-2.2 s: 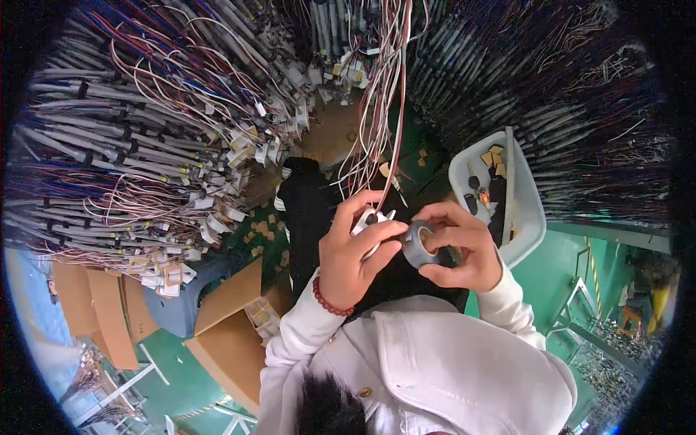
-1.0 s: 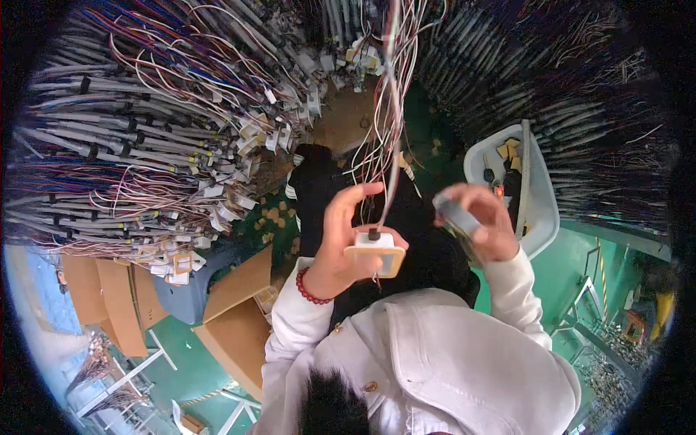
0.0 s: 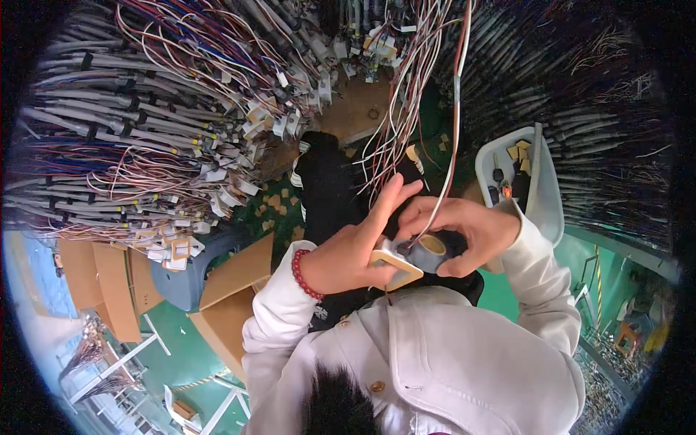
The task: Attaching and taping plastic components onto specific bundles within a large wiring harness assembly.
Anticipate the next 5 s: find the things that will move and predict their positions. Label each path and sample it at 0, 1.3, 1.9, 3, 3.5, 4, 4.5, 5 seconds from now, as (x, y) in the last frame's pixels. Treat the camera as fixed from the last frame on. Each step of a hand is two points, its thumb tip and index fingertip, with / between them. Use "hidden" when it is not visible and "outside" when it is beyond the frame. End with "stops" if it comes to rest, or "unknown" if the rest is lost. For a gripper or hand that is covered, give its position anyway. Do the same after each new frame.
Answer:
gray tape roll: (428, 251) (451, 273) (434, 247) (447, 275) (431, 271) (399, 213) (428, 263) (440, 254)
white plastic housing with tan rim: (396, 266) (386, 268) (393, 234) (385, 270) (389, 263) (387, 255) (380, 274) (391, 257)
red and white wire branch: (455, 147) (448, 150) (478, 129) (437, 148) (458, 153) (465, 149) (446, 153) (436, 149)
left hand: (393, 273)/(390, 174) (396, 260)/(393, 240) (384, 240)/(385, 241) (395, 263)/(384, 255) (375, 259)/(369, 257) (374, 256)/(368, 258) (390, 268)/(387, 256) (375, 256)/(373, 255)
right hand: (447, 276)/(404, 245) (453, 300)/(426, 258) (457, 231)/(415, 244) (448, 306)/(425, 259) (442, 282)/(417, 267) (447, 262)/(416, 257) (436, 296)/(414, 244) (480, 215)/(415, 256)

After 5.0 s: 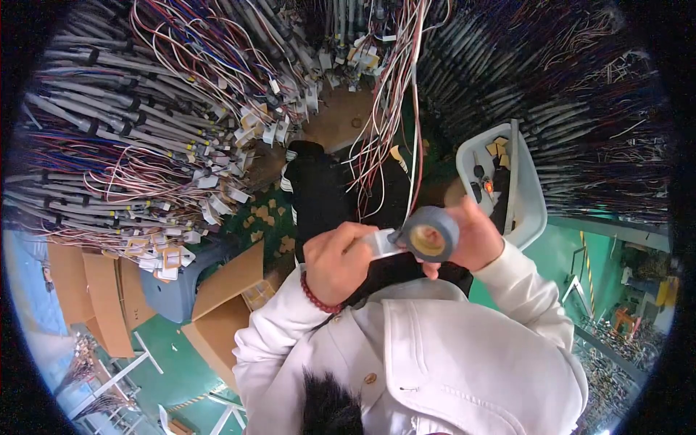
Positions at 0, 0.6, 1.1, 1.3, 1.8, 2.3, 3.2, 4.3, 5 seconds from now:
gray tape roll: (430, 234) (416, 230) (417, 232) (432, 234) (416, 224) (439, 228) (476, 233) (405, 175) (397, 159)
white plastic housing with tan rim: (383, 244) (385, 266) (389, 266) (384, 266) (375, 266) (359, 182) (436, 232) hidden hidden
red and white wire branch: (419, 141) (432, 139) (433, 143) (442, 140) (424, 135) (391, 118) (456, 127) hidden hidden
bundle of red and white wires: (383, 120) (383, 120) (383, 120) (383, 120) (383, 120) (383, 120) (383, 120) (378, 130) (383, 103)
left hand: (368, 244)/(366, 242) (377, 256)/(376, 236) (383, 257)/(387, 242) (373, 256)/(384, 240) (380, 258)/(383, 246) (336, 199)/(339, 189) (434, 234)/(437, 223) (364, 200)/(373, 196) (365, 178)/(370, 175)
right hand: (463, 193)/(406, 239) (423, 259)/(399, 224) (417, 261)/(383, 216) (424, 245)/(395, 230) (412, 251)/(393, 234) (499, 272)/(489, 290) (462, 208)/(451, 202) (392, 149)/(378, 141) (386, 133)/(382, 126)

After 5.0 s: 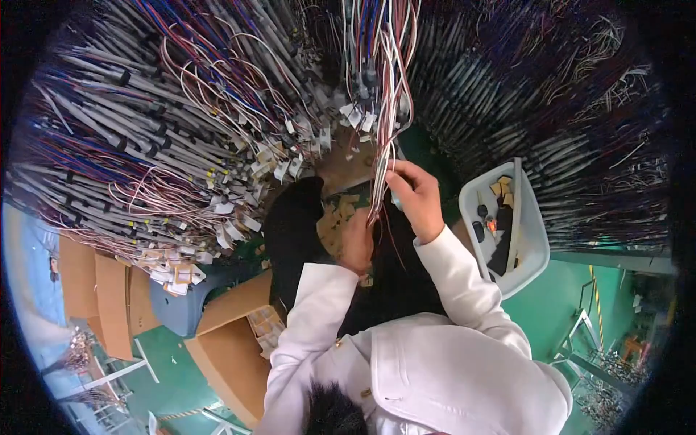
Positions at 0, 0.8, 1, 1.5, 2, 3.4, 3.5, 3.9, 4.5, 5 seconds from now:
gray tape roll: (397, 200) hidden hidden hidden (468, 205) (482, 228) (444, 241) hidden hidden hidden
bundle of red and white wires: (386, 147) (370, 149) (369, 135) (373, 125) (385, 133) (364, 170) stops
red and white wire branch: hidden hidden hidden hidden (454, 165) (479, 195) (269, 185) (339, 181) (453, 190) (436, 258)
left hand: (370, 216)/(374, 214) (348, 226)/(357, 197) (354, 202)/(356, 170) (374, 160)/(378, 164) (371, 185)/(365, 171) (388, 303)/(393, 299) (255, 265)/(267, 284) (285, 250)/(298, 249) (363, 278)/(369, 278) (360, 287)/(365, 283)
right hand: (387, 177)/(384, 170) (366, 202)/(366, 191) (361, 205)/(362, 197) (382, 150)/(375, 150) (463, 183)/(453, 202) (481, 197)/(459, 200) (439, 210)/(426, 206) (376, 263)/(378, 255) (398, 265)/(386, 265) (361, 279)/(356, 273)

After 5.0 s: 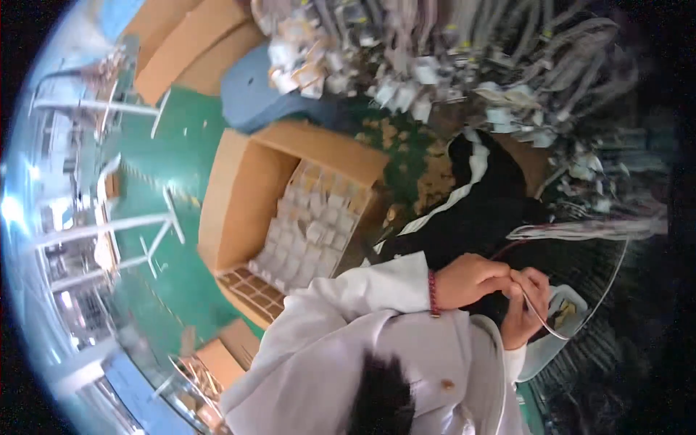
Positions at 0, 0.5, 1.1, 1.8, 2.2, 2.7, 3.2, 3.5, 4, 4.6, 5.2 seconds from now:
gray tape roll: hidden (502, 273) (496, 271) (549, 295) (557, 297) (549, 290) hidden hidden hidden hidden hidden
white plastic housing with tan rim: hidden (328, 240) (316, 220) (505, 265) (509, 270) (509, 275) (504, 269) (501, 272) (462, 264) (484, 264) (503, 270)
red and white wire branch: (571, 335) (558, 257) (554, 267) (594, 340) (594, 341) (592, 334) (586, 318) (580, 324) (566, 313) (576, 298) (590, 316)
left hand: (500, 285)/(503, 285) (336, 243)/(323, 224) (304, 216)/(318, 219) (493, 282)/(481, 262) (497, 293)/(488, 270) (501, 295)/(521, 243) (496, 288)/(514, 258) (496, 283)/(504, 265) (469, 261)/(478, 259) (490, 261)/(497, 255) (494, 266)/(504, 269)
right hand: (514, 284)/(515, 276) (535, 248)/(535, 245) (516, 261)/(525, 256) (541, 308)/(551, 308) (548, 311)/(557, 309) (539, 300)/(550, 296) (537, 287)/(546, 285) (536, 285)/(546, 287) (514, 279)/(519, 280) (518, 285)/(521, 278) (523, 292)/(527, 288)

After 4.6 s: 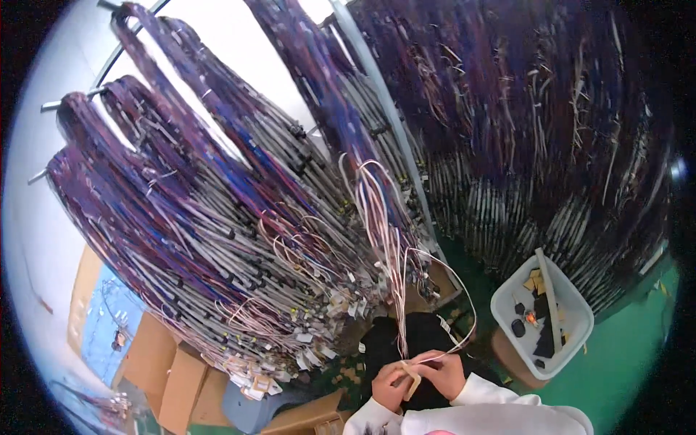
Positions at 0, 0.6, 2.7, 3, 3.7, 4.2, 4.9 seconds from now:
white plastic housing with tan rim: (408, 381) (424, 369) (418, 345) (415, 347) (468, 320) (507, 295) (459, 329)
red and white wire branch: (472, 307) (474, 301) (406, 360) (395, 367) (424, 326) (438, 291) (460, 335)
left hand: (410, 375)/(408, 368) (401, 377)/(404, 372) (393, 386)/(394, 382) (385, 383)/(386, 384) (397, 363)/(408, 366) (432, 370)/(446, 368) (404, 352)/(438, 351)
right hand: (415, 368)/(416, 363) (415, 368)/(414, 364) (392, 377)/(390, 375) (384, 393)/(370, 371) (423, 324)/(414, 325) (451, 343)/(446, 344) (439, 348)/(438, 345)

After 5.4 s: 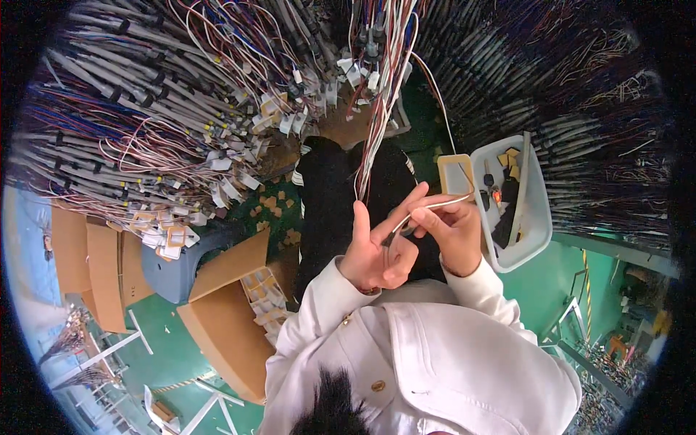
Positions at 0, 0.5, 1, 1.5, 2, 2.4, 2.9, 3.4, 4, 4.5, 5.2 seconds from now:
red and white wire branch: (448, 202) (450, 208) (395, 226) (409, 232) (447, 208) (449, 206) (425, 184) (413, 180) (412, 194) (410, 193) (416, 192)
small black foam pad with tan backing: hidden hidden hidden hidden hidden hidden hidden (512, 172) (405, 231) (405, 225) (417, 215)
left hand: (350, 200)/(419, 192) (396, 226)/(418, 196) (369, 244)/(395, 214) (374, 261)/(399, 228) (393, 245)/(392, 237) (403, 240)/(403, 245) (397, 214)/(405, 219) (390, 207)/(401, 212) (394, 216)/(408, 215) (396, 214)/(409, 209) (408, 207)/(418, 205)
right hand: (418, 212)/(412, 209) (413, 215)/(411, 209) (418, 228)/(406, 198) (430, 227)/(422, 219) (414, 249)/(423, 245) (425, 246)/(430, 241) (501, 165)/(500, 166) (512, 175)/(512, 174) (408, 250)/(414, 237) (404, 250)/(414, 237) (415, 235)/(419, 230)

